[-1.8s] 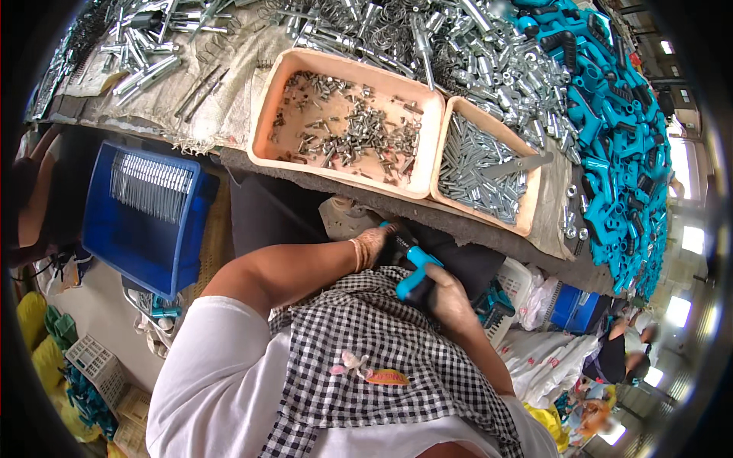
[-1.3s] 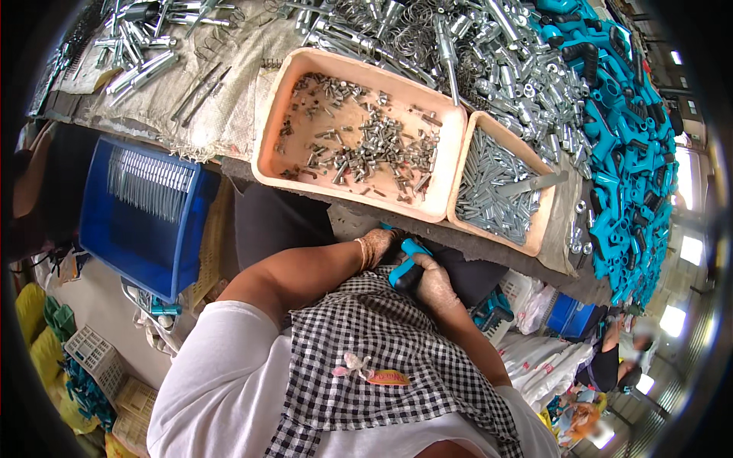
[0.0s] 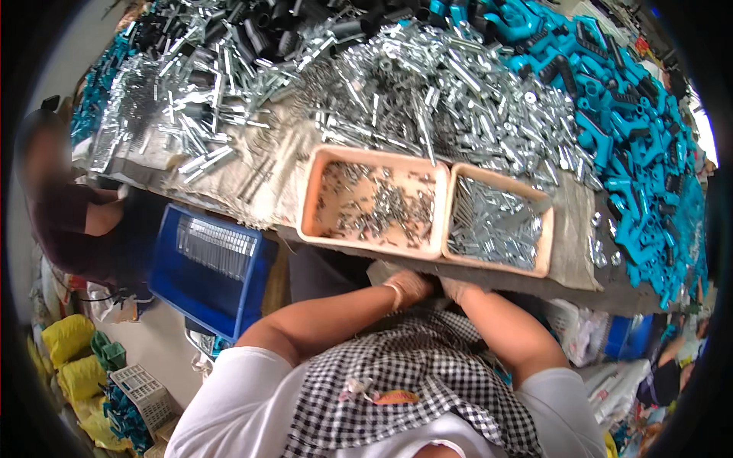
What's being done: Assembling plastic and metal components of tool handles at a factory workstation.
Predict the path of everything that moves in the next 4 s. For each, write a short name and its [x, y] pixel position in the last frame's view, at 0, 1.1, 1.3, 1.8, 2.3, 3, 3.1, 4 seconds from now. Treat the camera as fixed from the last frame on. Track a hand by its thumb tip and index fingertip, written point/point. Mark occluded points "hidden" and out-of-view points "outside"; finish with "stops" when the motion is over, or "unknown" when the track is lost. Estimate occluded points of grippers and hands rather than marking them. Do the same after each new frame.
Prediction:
assembled teal and black tool with metal tip: hidden hidden [428, 289] [550, 387] [540, 325] hidden hidden hidden
left hand: [417, 297]/[419, 289] [425, 290]/[423, 278] [415, 268]/[422, 280] [494, 319]/[496, 342] [442, 316]/[439, 321] [453, 314]/[447, 309] [457, 319]/[452, 312] [472, 207]/[471, 203]

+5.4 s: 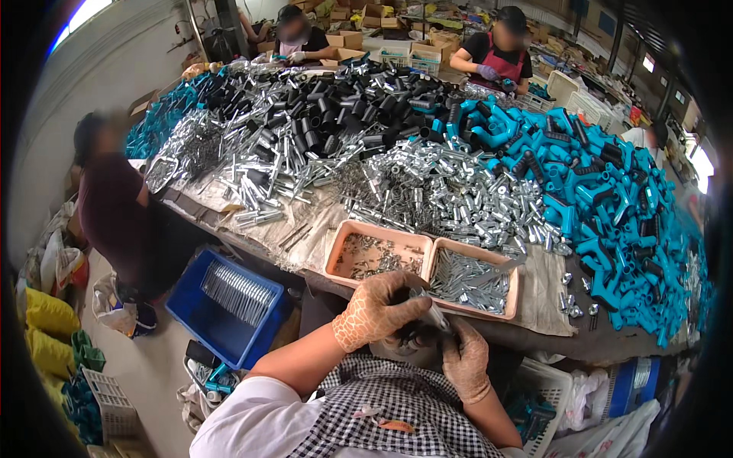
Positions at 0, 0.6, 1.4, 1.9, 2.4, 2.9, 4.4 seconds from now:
slotted metal tube with black grip: [435, 317] [502, 287] [427, 350] [407, 355] [404, 342] [407, 341] [444, 348]
left hand: [423, 302]/[422, 289] [316, 209]/[300, 204] [393, 352]/[409, 331] [391, 363]/[402, 334] [266, 301]/[257, 294] [270, 296]/[267, 294] [369, 293]/[372, 282]
right hand: [439, 333]/[447, 315] [514, 289]/[489, 275] [431, 359]/[433, 336] [410, 369]/[409, 338] [404, 358]/[412, 345] [409, 354]/[415, 348] [446, 361]/[456, 346]

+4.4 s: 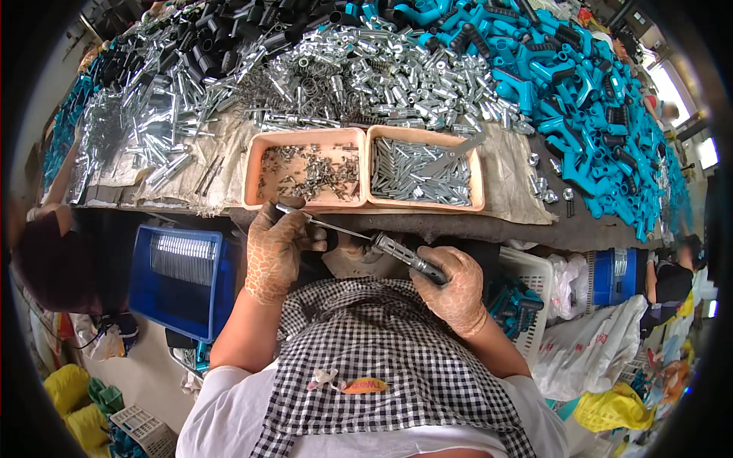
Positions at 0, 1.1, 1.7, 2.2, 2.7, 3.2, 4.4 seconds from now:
slotted metal tube with black grip: [409, 258] [399, 258] [390, 261] [390, 263] [390, 264] [395, 260] [401, 263]
thin steel rod: [324, 224] [348, 236] [350, 243] [351, 242] [353, 244] hidden hidden
left hand: [302, 214]/[303, 200] [331, 217]/[343, 221] [337, 227]/[347, 232] [341, 227]/[350, 234] [342, 227]/[352, 233] [348, 232]/[361, 231] [366, 237]/[382, 242]
right hand: [415, 273]/[423, 253] [407, 274]/[414, 255] [400, 277]/[404, 255] [399, 282]/[405, 258] [401, 285]/[405, 260] [403, 280]/[408, 261] [404, 277]/[412, 254]

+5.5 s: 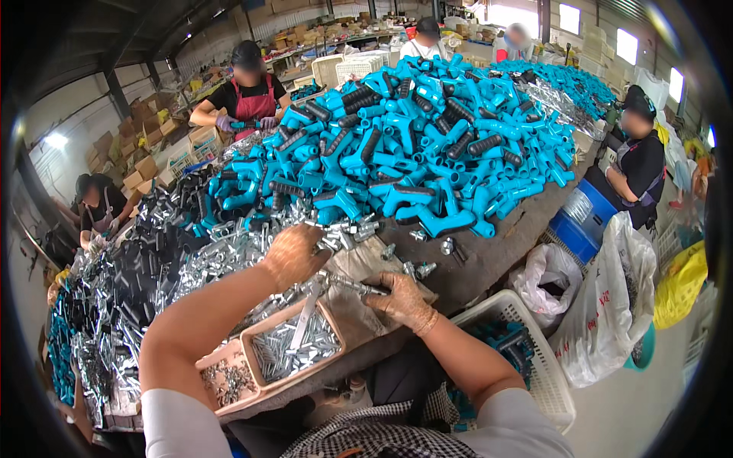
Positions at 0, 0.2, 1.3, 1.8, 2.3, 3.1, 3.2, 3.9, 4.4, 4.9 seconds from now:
slotted metal tube with black grip: [357, 286] [358, 293] [338, 287] [340, 284] [325, 378] hidden hidden hidden hidden hidden
teal slotted plastic sleeve: hidden hidden hidden hidden [240, 381] hidden hidden [312, 426] [322, 418] [328, 403]
left hand: [327, 254]/[319, 238] [363, 195]/[349, 186] [287, 239]/[282, 221] [233, 357]/[227, 338] [225, 389]/[214, 354] [269, 426]/[263, 402] [276, 422]/[272, 398] [287, 429]/[283, 408] [272, 352]/[259, 332] [273, 340]/[268, 317]
right hand: [364, 304]/[364, 288] [361, 304]/[359, 290] [350, 301]/[354, 287] [351, 297]/[351, 280] [336, 392]/[335, 374] [316, 441]/[317, 422] [322, 441]/[323, 419] [325, 441]/[318, 423] [335, 436]/[335, 420] [340, 422]/[342, 404]

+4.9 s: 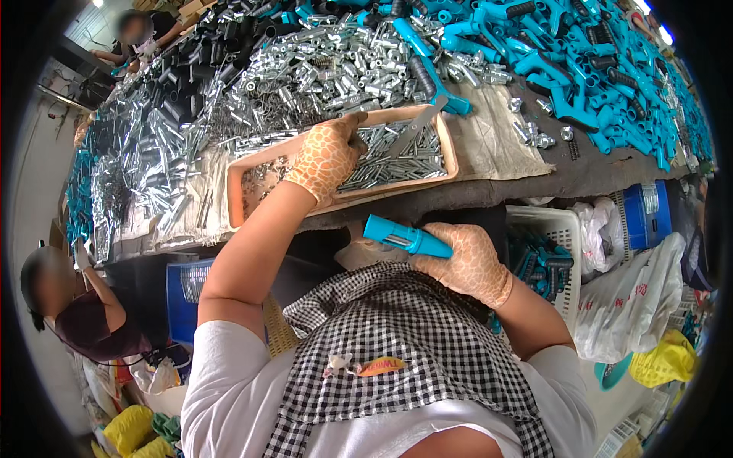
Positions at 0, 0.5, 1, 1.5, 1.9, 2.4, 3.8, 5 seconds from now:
teal slotted plastic sleeve: [408, 237] [393, 246] [385, 265] [382, 261] [391, 271] [377, 292] [386, 268] [521, 132]
small metal pin: hidden [353, 205] [372, 245] hidden hidden hidden hidden hidden
left hand: [360, 144]/[362, 117] [344, 200]/[345, 157] [362, 227]/[364, 203] [355, 250]/[351, 203] [366, 279]/[384, 253] [366, 309]/[376, 290] [368, 286]/[365, 261] [271, 169]/[264, 166]
right hand: [414, 266]/[424, 243] [398, 275]/[404, 254] [382, 289]/[379, 251] [382, 277]/[385, 244] [382, 288]/[378, 257] [376, 311]/[382, 283] [405, 281]/[389, 252] [522, 173]/[515, 170]

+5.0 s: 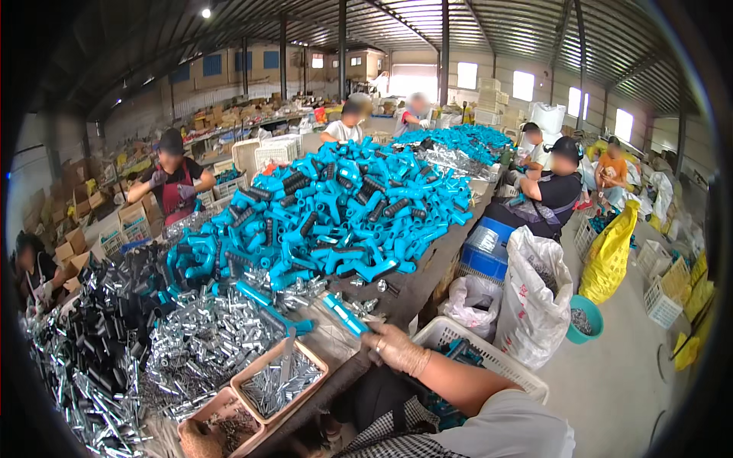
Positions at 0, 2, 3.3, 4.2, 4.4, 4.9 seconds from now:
teal slotted plastic sleeve: [345, 315] [343, 301] [357, 363] [267, 431] [278, 440] [318, 434]
left hand: [207, 425]/[200, 424] [225, 426]/[218, 419] [214, 433]/[208, 432] [244, 455]/[230, 447] [275, 457]/[261, 451] [301, 444]/[299, 431]
right hand: [362, 336]/[359, 338] [351, 330]/[348, 315] [371, 385]/[372, 367] [298, 429]/[268, 413] [296, 442]/[263, 429] [335, 439]/[313, 427]

